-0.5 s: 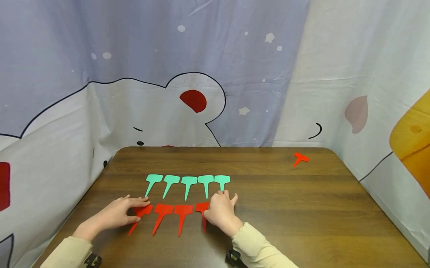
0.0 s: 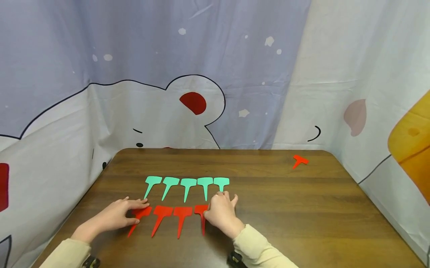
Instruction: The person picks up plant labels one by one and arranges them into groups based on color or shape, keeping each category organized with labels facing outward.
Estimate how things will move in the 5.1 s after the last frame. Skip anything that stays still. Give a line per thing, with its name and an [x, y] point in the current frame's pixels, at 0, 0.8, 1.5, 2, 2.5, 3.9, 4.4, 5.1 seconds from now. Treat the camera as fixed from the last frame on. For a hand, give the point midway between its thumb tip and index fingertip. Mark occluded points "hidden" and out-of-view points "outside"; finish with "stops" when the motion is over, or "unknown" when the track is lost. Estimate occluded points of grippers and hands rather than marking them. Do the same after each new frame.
right hand: [210, 213] [226, 195] [248, 179] [262, 175] [275, 170] [297, 165] [300, 163] [301, 164]

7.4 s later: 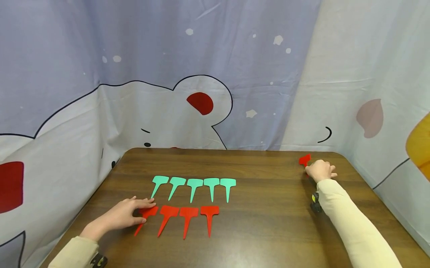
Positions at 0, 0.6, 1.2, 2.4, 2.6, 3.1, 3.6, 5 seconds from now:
red T-shaped plant label: [306, 162] [298, 162] [291, 162] [268, 170] [264, 172] [255, 180] [248, 189] [235, 206]
right hand: [308, 169] [298, 171] [293, 172] [272, 180] [269, 183] [261, 190] [254, 200] [240, 219]

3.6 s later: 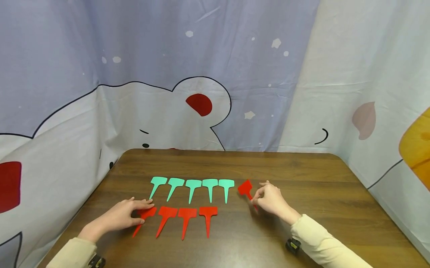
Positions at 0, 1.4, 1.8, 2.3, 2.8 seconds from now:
red T-shaped plant label: [247, 190] [233, 206] [232, 208] [231, 210] hidden
right hand: [253, 201] [239, 220] [236, 221] [234, 222] unknown

